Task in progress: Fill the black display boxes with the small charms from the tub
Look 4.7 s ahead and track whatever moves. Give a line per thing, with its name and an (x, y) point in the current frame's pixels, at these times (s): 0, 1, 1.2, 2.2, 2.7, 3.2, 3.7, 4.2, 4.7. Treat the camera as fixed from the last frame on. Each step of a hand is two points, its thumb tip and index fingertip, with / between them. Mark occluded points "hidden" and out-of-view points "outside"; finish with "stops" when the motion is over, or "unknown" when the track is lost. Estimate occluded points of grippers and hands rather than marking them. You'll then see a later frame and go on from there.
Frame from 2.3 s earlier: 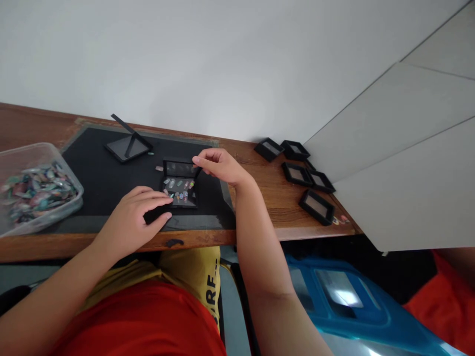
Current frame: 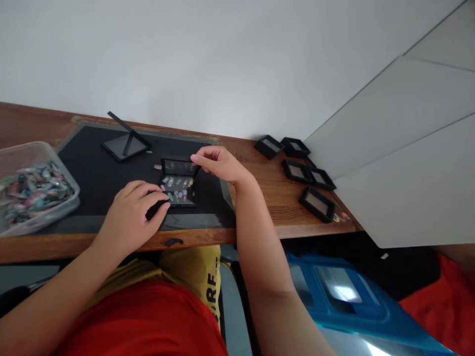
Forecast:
left hand: (165, 202)/(167, 200) (166, 203)/(168, 191) (171, 204)/(169, 190) (172, 210)/(173, 199) (167, 206)/(170, 197) (171, 195)/(165, 182) (173, 199)/(167, 180) (172, 192)/(168, 177) (166, 189)/(171, 176)
right hand: (185, 158)/(196, 166) (186, 157)/(195, 166) (186, 157)/(195, 166) (188, 157)/(197, 167) (188, 164)/(197, 170) (187, 170)/(200, 174) stops

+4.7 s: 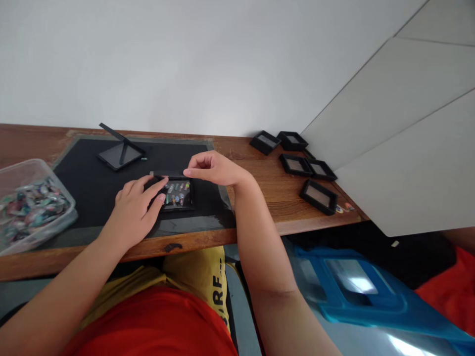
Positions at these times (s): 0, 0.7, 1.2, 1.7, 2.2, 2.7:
left hand: (162, 194)/(167, 181) (165, 196)/(169, 185) (157, 193)/(150, 177) (157, 194)/(157, 180) (157, 195)/(155, 188) (149, 187)/(154, 178)
right hand: (181, 174)/(193, 176) (181, 177)/(193, 178) (185, 201)/(193, 195) (185, 199)/(193, 194) (188, 204)/(195, 197) (188, 209)/(196, 200)

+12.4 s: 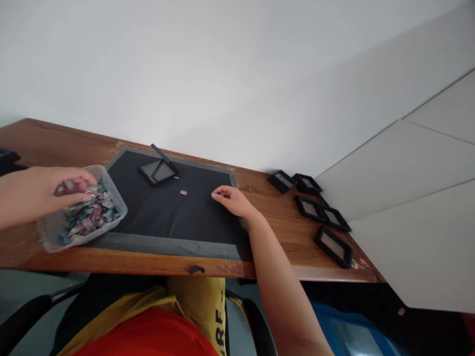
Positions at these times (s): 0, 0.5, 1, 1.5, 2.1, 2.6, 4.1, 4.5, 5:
black hinged display box: (159, 169) (159, 169) (166, 165) (232, 176) (229, 176) (219, 188) (210, 196) stops
small teal charm: (177, 178) (177, 178) (177, 178) (177, 178) hidden hidden (200, 196) stops
right hand: (211, 195)/(211, 198) (205, 189)/(206, 186) (174, 164)/(175, 164) (241, 171)/(237, 171) (238, 172)/(235, 171) (224, 179)/(223, 178) (221, 185)/(222, 177) (234, 174)/(233, 174) (237, 171)/(232, 175)

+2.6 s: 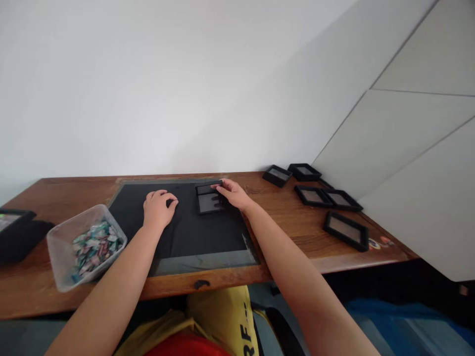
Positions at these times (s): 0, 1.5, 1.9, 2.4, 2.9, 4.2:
black hinged display box: (210, 199) (203, 208) stops
small pink charm: hidden hidden hidden hidden (188, 201) (196, 209)
left hand: (175, 199)/(177, 201) (192, 210)/(196, 211) (181, 204)/(183, 199) (165, 215)/(169, 205) (189, 203)/(188, 196) (187, 197)/(182, 195)
right hand: (213, 188)/(214, 188) (211, 195)/(212, 187) (218, 182)/(220, 182) (219, 179)/(220, 184) (221, 176)/(225, 182) (192, 214)/(194, 208)

